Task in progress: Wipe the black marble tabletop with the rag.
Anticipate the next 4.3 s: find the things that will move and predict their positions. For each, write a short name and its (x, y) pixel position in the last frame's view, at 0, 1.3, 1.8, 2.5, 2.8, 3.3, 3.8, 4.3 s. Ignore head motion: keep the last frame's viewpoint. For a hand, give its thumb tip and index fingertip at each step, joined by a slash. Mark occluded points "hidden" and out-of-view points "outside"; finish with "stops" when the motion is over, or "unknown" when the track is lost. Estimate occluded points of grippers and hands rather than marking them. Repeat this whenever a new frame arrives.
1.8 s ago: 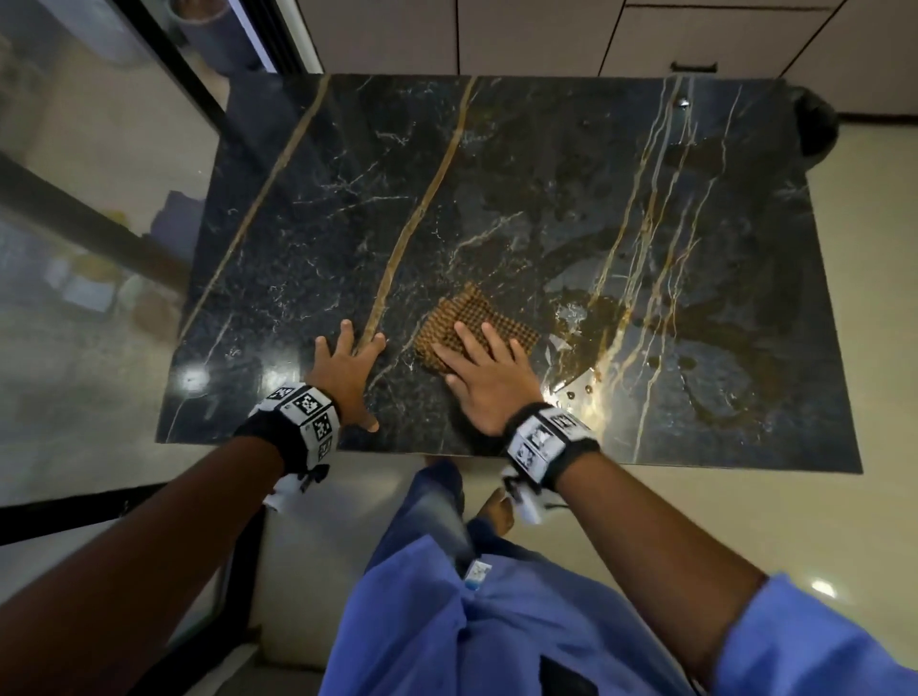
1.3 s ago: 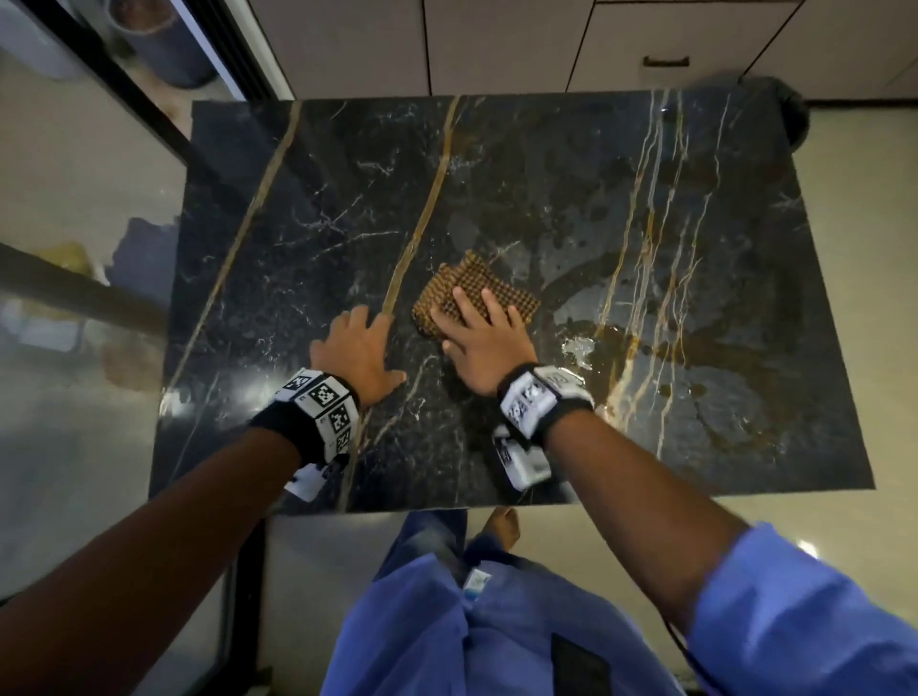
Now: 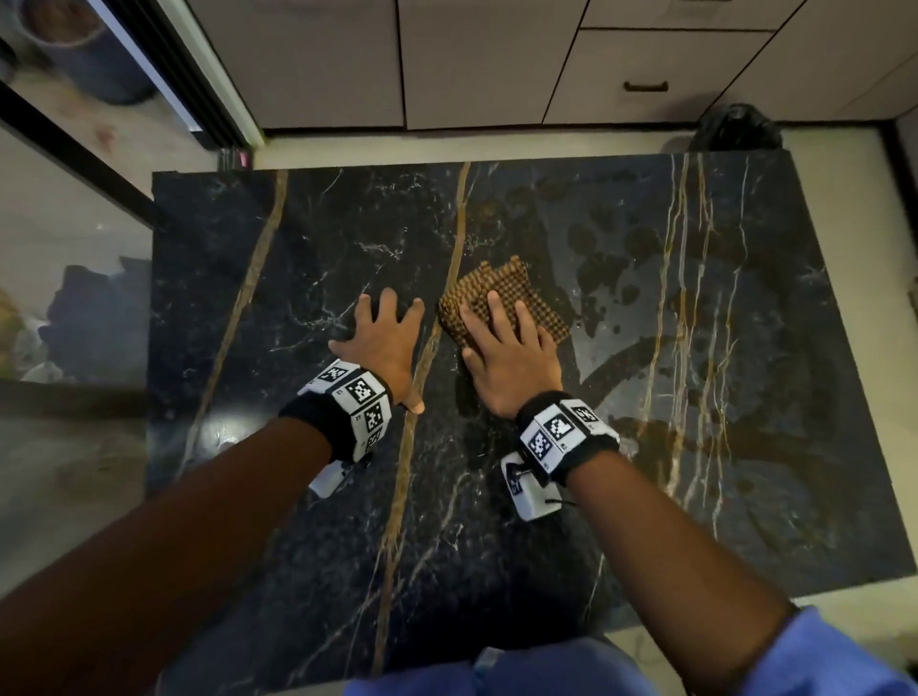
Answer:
brown checkered rag: (501, 303) (511, 162) (482, 196) (546, 238) (597, 237) (588, 329) (592, 380) (620, 365)
left hand: (420, 414)/(417, 302) (420, 364)/(417, 251) (419, 362)/(417, 250) (418, 364)/(419, 250) (418, 364)/(418, 252) (477, 388)/(477, 321) (528, 516)/(529, 417) (520, 528)/(529, 423)
right hand: (468, 345)/(466, 304) (475, 188)/(478, 154) (443, 233)/(446, 192) (511, 277)/(511, 240) (563, 272)/(564, 237) (563, 376)/(557, 332) (565, 430)/(554, 381) (594, 410)/(577, 371)

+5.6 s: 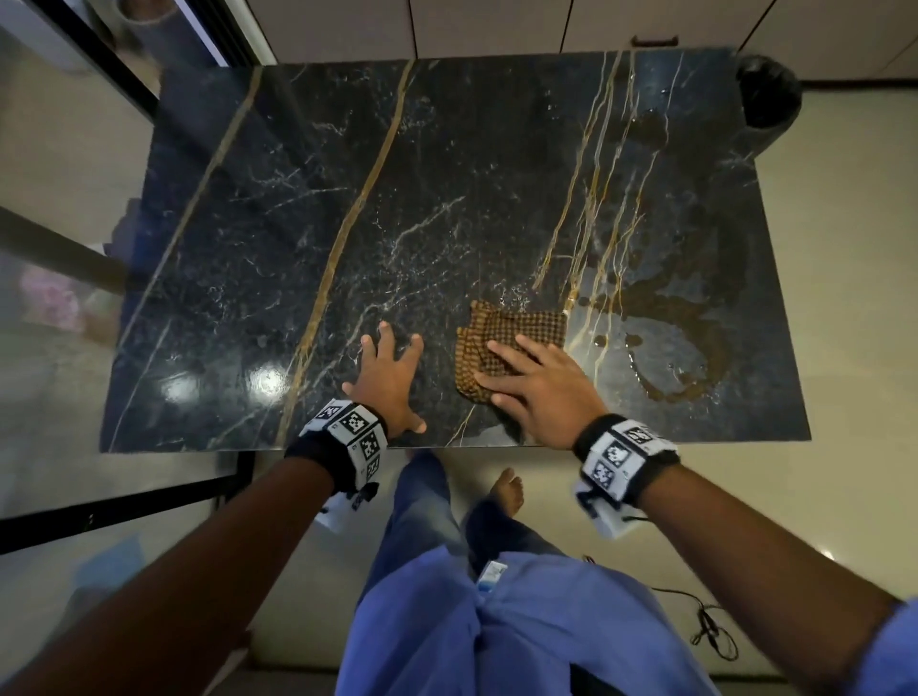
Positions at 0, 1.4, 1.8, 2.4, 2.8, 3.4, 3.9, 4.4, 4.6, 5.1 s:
brown checkered rag: (506, 349) (507, 400) (574, 402) (576, 343) (592, 370) (588, 334) (582, 206) (569, 149) (566, 98) (558, 123)
left hand: (423, 429)/(415, 337) (425, 431)/(414, 337) (426, 432)/(415, 336) (427, 433)/(417, 341) (427, 433)/(415, 339) (480, 367)/(454, 292) (508, 273)/(504, 195) (510, 239)/(514, 160) stops
right hand: (494, 394)/(477, 373) (487, 455)/(473, 440) (560, 450)/(549, 436) (555, 386)/(541, 362) (577, 399)/(580, 353) (570, 369)/(580, 325) (558, 235)/(575, 198) (548, 173)/(566, 140) (545, 125)/(561, 94) (538, 150)/(556, 116)

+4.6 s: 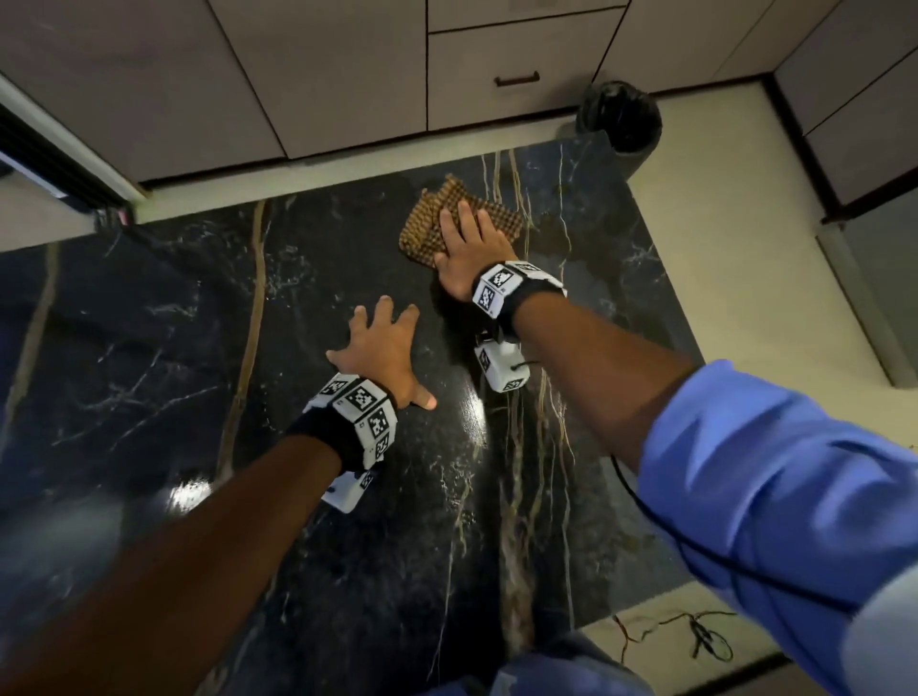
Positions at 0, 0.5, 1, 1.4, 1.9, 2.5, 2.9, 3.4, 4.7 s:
brown checkered rag: (456, 222) (456, 256) (453, 167) (450, 235) (446, 229) (473, 281) (500, 285) (517, 319) (601, 513)
left hand: (435, 408)/(416, 308) (431, 406)/(412, 310) (431, 408)/(415, 314) (430, 406)/(414, 312) (430, 405)/(414, 311) (432, 405)/(415, 314) (434, 406)/(418, 318) (474, 481)/(448, 412) (526, 599)/(502, 496)
right hand: (440, 257)/(448, 215) (439, 291)/(450, 245) (433, 197)/(445, 159) (434, 271)/(443, 227) (432, 266)/(440, 224) (457, 319)/(465, 274) (480, 320)/(489, 278) (500, 362)/(501, 316) (612, 579)/(593, 518)

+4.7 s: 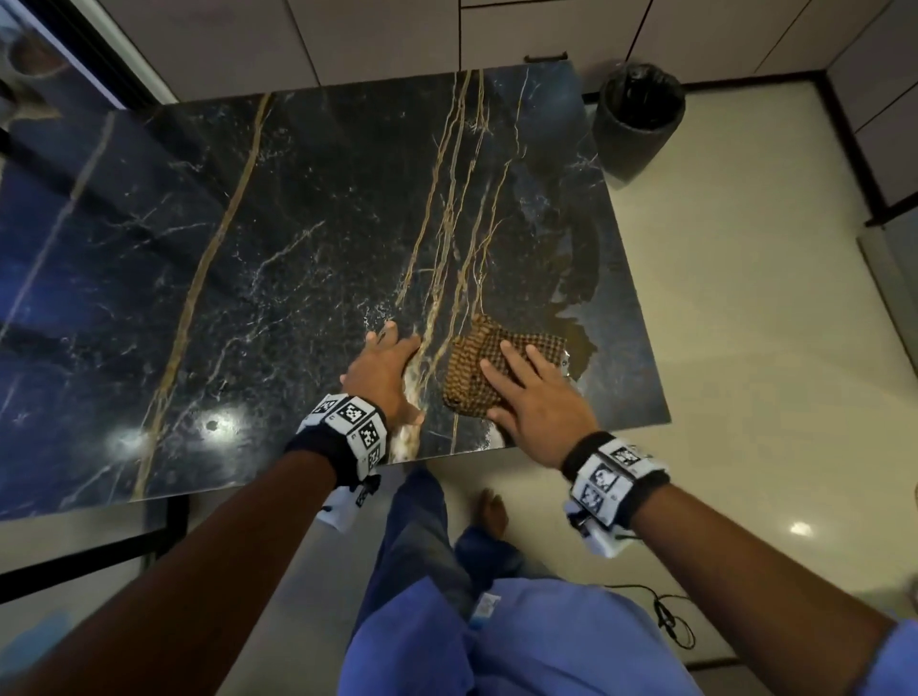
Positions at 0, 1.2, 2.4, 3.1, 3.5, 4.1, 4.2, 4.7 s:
brown checkered rag: (499, 366) (560, 422) (583, 373) (558, 324) (541, 290) (560, 276) (601, 260) (577, 265)
left hand: (416, 419)/(413, 336) (418, 422)/(411, 337) (452, 429)/(443, 332) (458, 372)/(442, 315) (468, 329)/(457, 280) (481, 352)/(463, 268) (487, 359)/(469, 274) (489, 375)/(474, 286)
right hand: (491, 411)/(487, 362) (578, 473)/(552, 425) (575, 418)/(580, 374) (574, 336)/(570, 330) (628, 284)/(618, 275) (524, 314)/(520, 271) (562, 292)/(559, 252) (550, 307)/(529, 276)

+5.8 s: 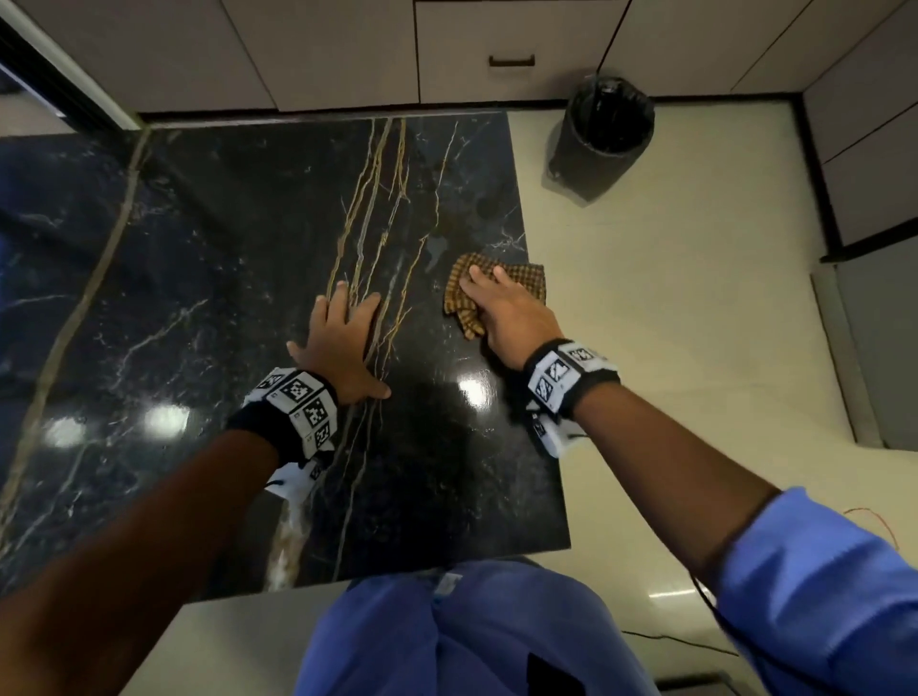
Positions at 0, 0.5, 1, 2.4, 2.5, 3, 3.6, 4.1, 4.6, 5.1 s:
brown checkered rag: (491, 291) (488, 250) (488, 238) (480, 124) (471, 121) (371, 187) (397, 169) (427, 172) (437, 140) (383, 129)
left hand: (388, 395)/(374, 294) (384, 350)/(375, 259) (382, 308)/(375, 243) (355, 261)/(348, 180) (355, 261)/(348, 181) (330, 264)/(311, 216) (316, 319)/(305, 242) stops
right hand: (491, 319)/(465, 274) (490, 277)/(460, 237) (491, 266)/(462, 224) (471, 144)/(466, 108) (453, 142)/(450, 103) (378, 212)/(339, 179) (405, 157)/(376, 138) (407, 187)/(456, 156) (457, 160)/(460, 125) (392, 127)/(392, 109)

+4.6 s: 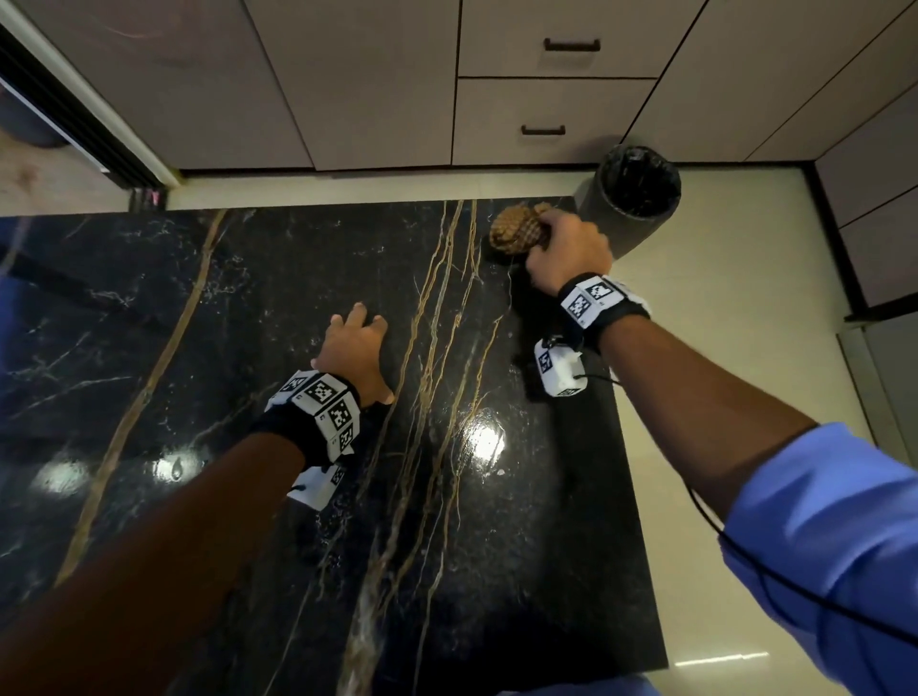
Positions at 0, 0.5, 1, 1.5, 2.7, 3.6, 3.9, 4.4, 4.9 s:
brown checkered rag: (521, 228) (460, 213) (453, 353) (491, 263) (493, 562) (524, 694) (504, 438) outside (582, 649)
left hand: (390, 402)/(380, 321) (389, 402)/(378, 322) (389, 402)/(378, 322) (390, 402)/(378, 326) (406, 595)/(391, 509) (397, 678)/(377, 554) stops
right hand: (541, 248)/(541, 213) (470, 211)/(468, 193) (470, 364)/(439, 332) (498, 283)/(490, 240) (514, 582)/(468, 557) (545, 683)/(498, 680) (532, 448)/(501, 414) (591, 683)/(544, 669) (616, 648)/(575, 615)

